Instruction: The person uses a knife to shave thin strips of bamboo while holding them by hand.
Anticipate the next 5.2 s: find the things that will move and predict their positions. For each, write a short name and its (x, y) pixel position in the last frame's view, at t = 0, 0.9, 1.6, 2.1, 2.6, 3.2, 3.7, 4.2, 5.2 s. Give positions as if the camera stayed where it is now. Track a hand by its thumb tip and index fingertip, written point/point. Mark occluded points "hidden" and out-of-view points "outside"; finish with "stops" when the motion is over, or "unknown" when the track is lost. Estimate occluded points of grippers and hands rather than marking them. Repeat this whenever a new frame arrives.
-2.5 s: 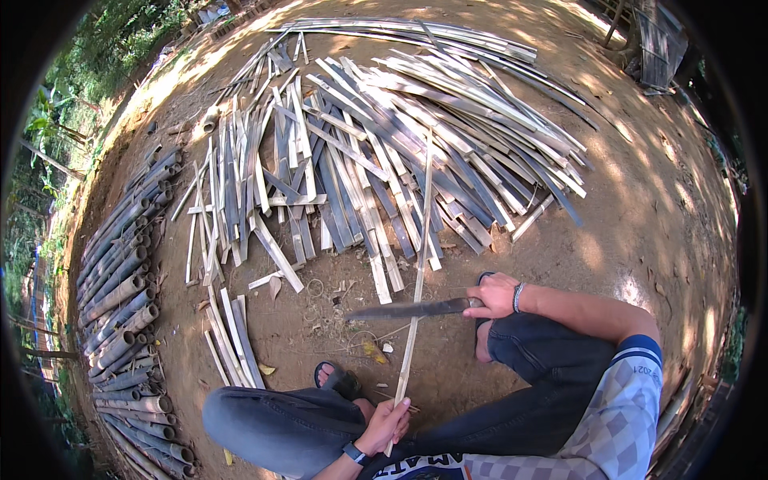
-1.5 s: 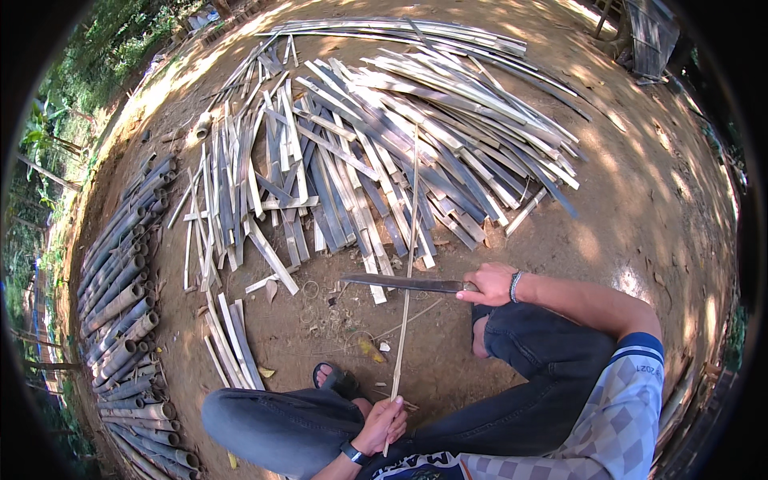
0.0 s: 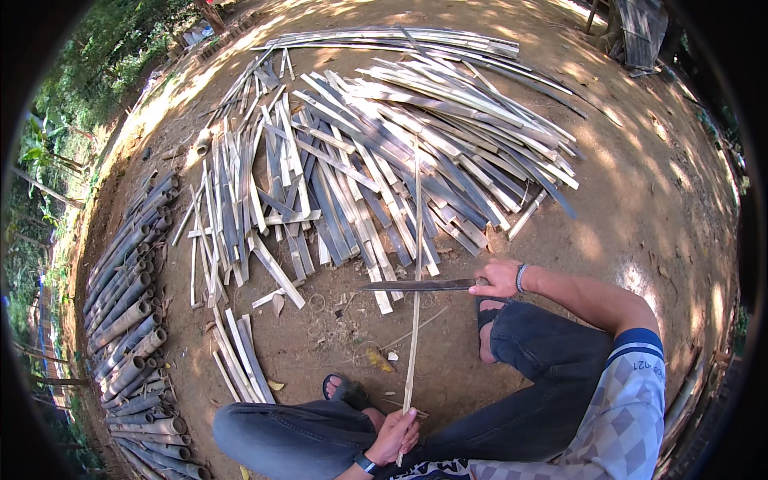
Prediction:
long dark machete knife: (428, 286) (432, 234) (434, 231) (431, 329) (428, 344) (431, 282) (432, 285) (432, 287) (425, 323)
right hand: (470, 292)/(488, 285) (458, 249)/(482, 252) (462, 250)/(481, 252) (477, 324)/(489, 310) (473, 333)/(485, 316) (472, 297)/(487, 288) (473, 296)/(486, 287) (476, 290)/(490, 281) (471, 326)/(482, 312)

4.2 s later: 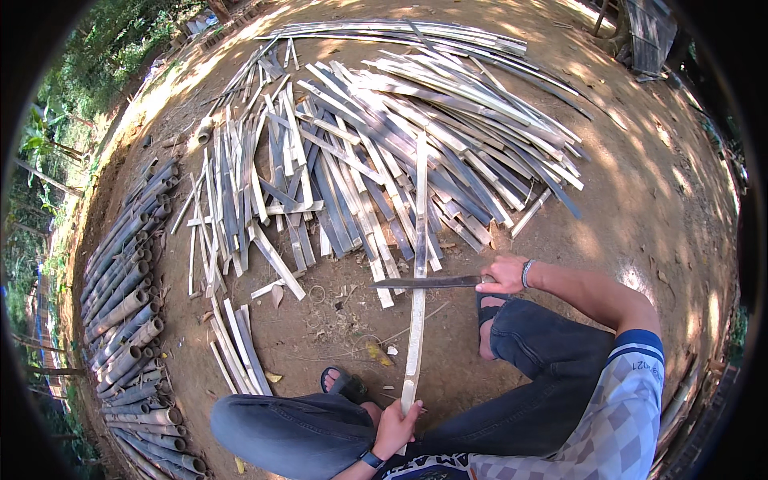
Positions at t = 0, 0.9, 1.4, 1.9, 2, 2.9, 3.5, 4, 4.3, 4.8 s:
long dark machete knife: (434, 282) (426, 318) (428, 352) (427, 336) (426, 336) (428, 339) (428, 319) (425, 345) (422, 340) (423, 332)
right hand: (479, 287)/(493, 278) (472, 322)/(484, 309) (478, 335)/(487, 319) (476, 331)/(487, 316) (475, 331)/(486, 316) (470, 358)/(489, 342) (469, 339)/(486, 331) stops

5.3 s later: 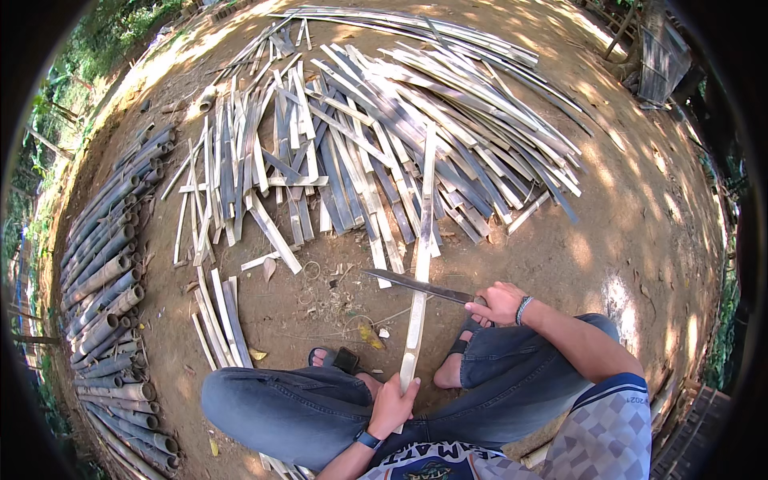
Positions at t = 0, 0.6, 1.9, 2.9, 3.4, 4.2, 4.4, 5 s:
long dark machete knife: (430, 289) (434, 284) (415, 334) (419, 266) (409, 280) (416, 282) (401, 332) (414, 333)
left hand: (418, 380)/(407, 390) (418, 381)/(407, 392) (417, 382)/(411, 392) (405, 379)/(402, 393) (404, 381)/(401, 395) (402, 381)/(400, 396) (398, 381)/(396, 397) (425, 384)/(419, 388)
right hand: (468, 310)/(483, 312) (470, 309)/(485, 306) (461, 345)/(478, 329) (458, 290)/(478, 292) (454, 297)/(475, 297) (455, 322)/(476, 321) (452, 341)/(473, 333) (463, 360)/(487, 358)

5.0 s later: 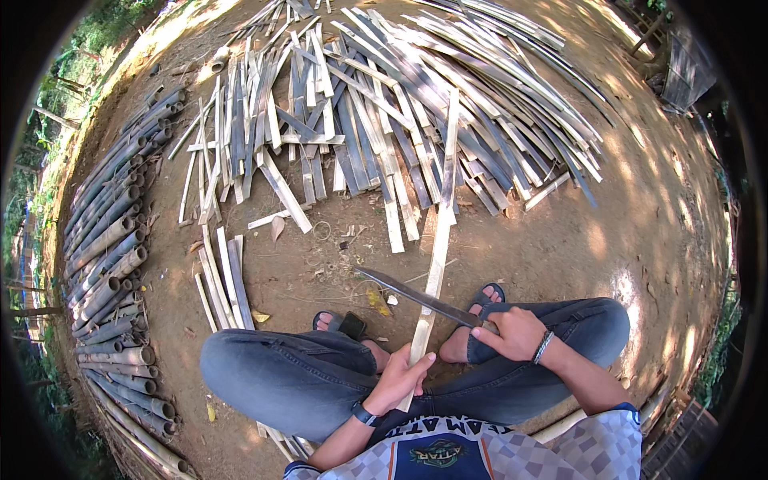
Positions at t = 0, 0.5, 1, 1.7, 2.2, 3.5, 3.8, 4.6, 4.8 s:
long dark machete knife: (427, 301) (411, 336) (410, 332) (411, 318) (416, 320) (410, 316) (403, 337) (421, 290) (440, 231)
pale bamboo strip with dark patch: (440, 245) (439, 247) (439, 248) (439, 247) (438, 249) (436, 248) (434, 250) (433, 253) (423, 252)
left hand: (435, 356)/(428, 360) (427, 361)/(422, 353) (426, 361)/(420, 359) (427, 361)/(420, 359) (430, 359)/(424, 361) (425, 355)/(420, 359) (422, 357)/(420, 362) (408, 368)/(419, 329) (369, 381)/(399, 319)
right hand: (477, 334)/(499, 335) (462, 362)/(485, 352) (459, 359)/(476, 346) (455, 357)/(475, 349) (458, 355)/(479, 347) (452, 356)/(469, 351) (450, 372)/(474, 367) (478, 346)/(488, 352) (486, 312)/(494, 332)

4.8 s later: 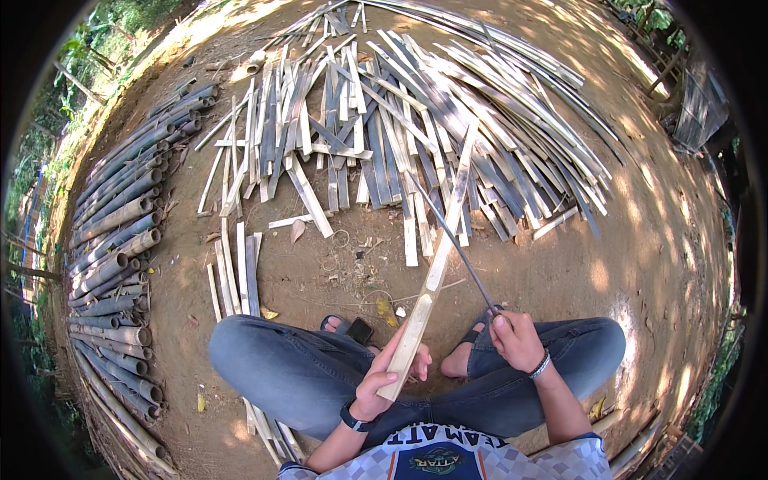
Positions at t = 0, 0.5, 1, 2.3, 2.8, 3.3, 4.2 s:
long dark machete knife: (456, 244) (440, 241) (476, 194) (362, 193) (502, 214) (480, 244) (440, 258)
pale bamboo strip with dark patch: (442, 257) (417, 209) (442, 251) (291, 106) (258, 249) (313, 295) (379, 197)
left hand: (382, 369)/(412, 320) (314, 316)/(348, 307) (396, 384)/(389, 324) (292, 99)/(329, 99) (262, 239)/(286, 225) (102, 344)/(121, 299) (65, 122)/(157, 107)
right hand: (492, 320)/(498, 341) (474, 317)/(477, 340) (460, 252)/(461, 275) (412, 270)/(432, 241) (485, 258)/(500, 255) (467, 283)/(477, 290) (444, 292)/(431, 310)

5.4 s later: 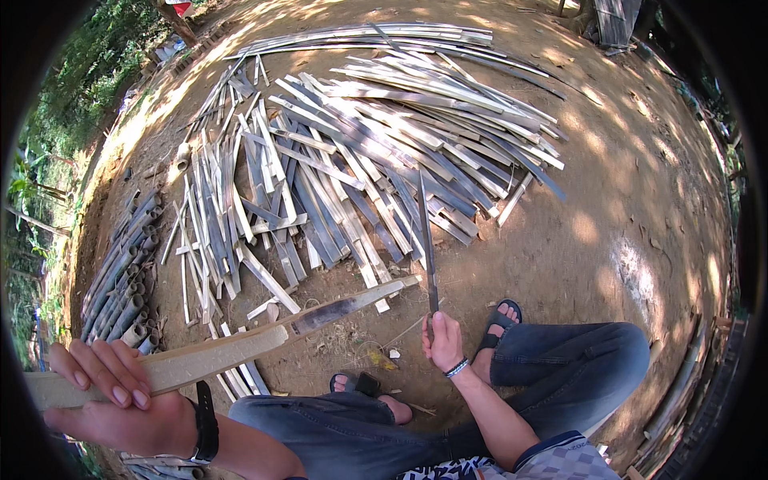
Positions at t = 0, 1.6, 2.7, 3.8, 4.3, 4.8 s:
long dark machete knife: (428, 254) (420, 292) (434, 279) (386, 315) (407, 305) (401, 311)
pale bamboo strip with dark patch: (266, 338) (272, 353) (295, 356) (294, 372) (283, 361) (266, 345)
right hand: (436, 313)/(425, 332) (428, 333)/(420, 353) (441, 322)/(431, 345) (409, 357)/(412, 371) (416, 344)/(413, 366) (412, 345)/(412, 362)

